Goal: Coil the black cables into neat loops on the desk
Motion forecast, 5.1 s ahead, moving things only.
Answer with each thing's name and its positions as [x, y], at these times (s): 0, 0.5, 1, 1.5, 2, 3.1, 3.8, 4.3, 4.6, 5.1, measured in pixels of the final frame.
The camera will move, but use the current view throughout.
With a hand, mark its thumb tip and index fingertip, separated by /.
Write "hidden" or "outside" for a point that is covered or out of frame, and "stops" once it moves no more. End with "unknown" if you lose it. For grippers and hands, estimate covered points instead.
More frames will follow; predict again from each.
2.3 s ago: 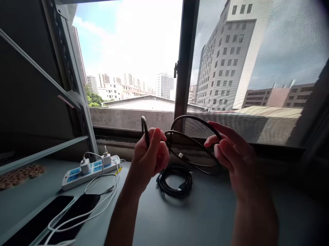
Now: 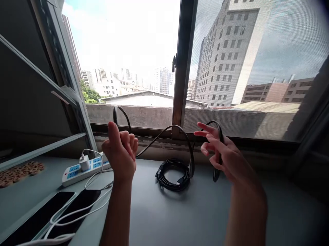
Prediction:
black cable with plug ends: [177, 142] [190, 143] [194, 143] [196, 155] [181, 162] [186, 157] [201, 140] [189, 141] [189, 146] [186, 153]
left hand: [112, 121]/[127, 155] [138, 128]/[149, 165] [206, 167]/[192, 176] [180, 143]/[174, 119] [170, 133]/[161, 154] [164, 130]/[161, 148] [189, 146]/[193, 154] [169, 129]/[170, 138] [172, 132]/[171, 138] [170, 128]/[170, 138]
right hand: [205, 134]/[200, 125] [197, 132]/[188, 126] [190, 139]/[183, 137] [193, 153]/[183, 149] [185, 144]/[186, 130] [189, 143]/[192, 150] [204, 135]/[216, 154] [197, 130]/[210, 113] [198, 130]/[199, 117] [187, 136]/[184, 131]

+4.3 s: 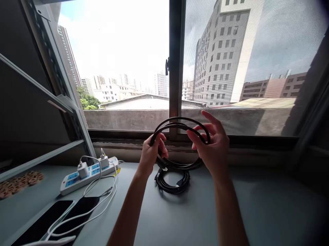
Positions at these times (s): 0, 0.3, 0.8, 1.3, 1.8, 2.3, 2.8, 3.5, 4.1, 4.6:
black cable with plug ends: [180, 143] [179, 148] [177, 155] [166, 153] [151, 157] [151, 158] [174, 178] [177, 178] [174, 175] [174, 175]
left hand: [162, 132]/[165, 140] [166, 135]/[166, 141] [163, 131]/[164, 141] [163, 137]/[156, 153] [150, 136]/[136, 154] [150, 138]/[143, 149] [168, 167]/[166, 165] [171, 169]/[168, 160] [159, 169]/[160, 167] [156, 174]/[156, 179]
right hand: [189, 131]/[201, 114] [190, 132]/[190, 119] [180, 138]/[176, 133] [175, 140]/[184, 150] [160, 154]/[174, 162] [174, 146]/[164, 133] [185, 172]/[183, 165] [184, 168]/[187, 161] [193, 166]/[194, 160] [204, 182]/[202, 183]

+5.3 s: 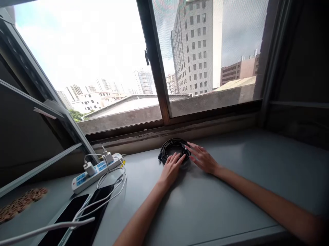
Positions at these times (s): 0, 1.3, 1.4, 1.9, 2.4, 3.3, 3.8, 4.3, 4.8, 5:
left hand: [178, 165]/[186, 156] [175, 166]/[186, 160] [176, 165]/[186, 158] [176, 160]/[166, 148] [180, 162]/[166, 149] [178, 161]/[165, 148] [157, 153]/[157, 155] [172, 159]/[166, 149] stops
right hand: [191, 155]/[185, 146] [191, 159]/[185, 147] [191, 158]/[186, 145] [189, 159]/[182, 149] [183, 150]/[182, 146] [185, 152]/[186, 148] [194, 148]/[196, 151] [190, 148]/[186, 143] [183, 157]/[180, 149] [183, 157]/[179, 151]

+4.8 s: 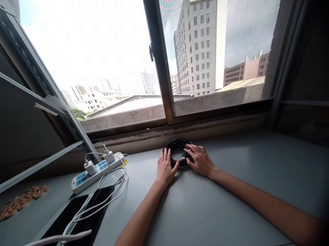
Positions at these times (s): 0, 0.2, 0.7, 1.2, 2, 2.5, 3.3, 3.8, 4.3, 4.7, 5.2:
left hand: [179, 161]/[170, 150] [178, 161]/[170, 150] [180, 162]/[170, 149] [182, 163]/[171, 149] [182, 163]/[168, 149] [182, 162]/[170, 149] [160, 160]/[160, 163] [160, 160]/[160, 163] [160, 160]/[160, 163] [158, 157]/[158, 156] [182, 160]/[176, 151]
right hand: [188, 157]/[184, 149] [188, 158]/[184, 151] [187, 159]/[183, 152] [185, 160]/[183, 150] [191, 151]/[187, 148] [191, 155]/[190, 152] [200, 153]/[204, 156] [200, 153]/[204, 156] [200, 153]/[204, 156] [200, 153]/[204, 156] [192, 149]/[188, 150]

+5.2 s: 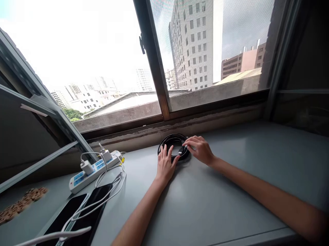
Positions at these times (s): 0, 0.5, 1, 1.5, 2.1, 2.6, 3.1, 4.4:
black cable with plug ends: [174, 147] [174, 148] [174, 147] [174, 146] [169, 153] [141, 159] [136, 157] [130, 116]
tightly coiled black cable bundle: [174, 151] [174, 151] [174, 151] [174, 151] [169, 157] [140, 164] [135, 164] [133, 159]
left hand: [178, 156]/[173, 146] [180, 158]/[173, 147] [179, 157]/[172, 147] [181, 158]/[178, 150] [186, 163]/[177, 159] [156, 160]/[150, 159] [149, 155]/[146, 160] [136, 78]/[153, 92]
right hand: [188, 143]/[184, 145] [185, 148]/[182, 142] [185, 145]/[183, 141] [188, 147]/[187, 145] [185, 153]/[180, 148] [186, 158]/[181, 154] [186, 158]/[181, 154] [149, 111]/[153, 113]

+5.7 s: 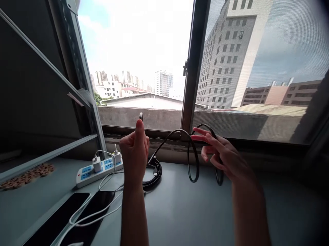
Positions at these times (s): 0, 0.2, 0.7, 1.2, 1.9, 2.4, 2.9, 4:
black cable with plug ends: [185, 150] [179, 151] [185, 149] [190, 150] [182, 158] [184, 156] [189, 136] [201, 148]
left hand: [141, 121]/[142, 154] [154, 124]/[151, 157] [199, 163]/[186, 188] [181, 151]/[174, 122] [168, 133]/[162, 153] [168, 134]/[165, 149] [166, 129]/[161, 147] [191, 150]/[194, 176]
right hand: [204, 133]/[195, 130] [194, 133]/[187, 127] [187, 135]/[185, 130] [195, 142]/[192, 130] [188, 143]/[189, 133] [189, 146]/[209, 171] [194, 135]/[198, 139] [205, 137]/[204, 147]

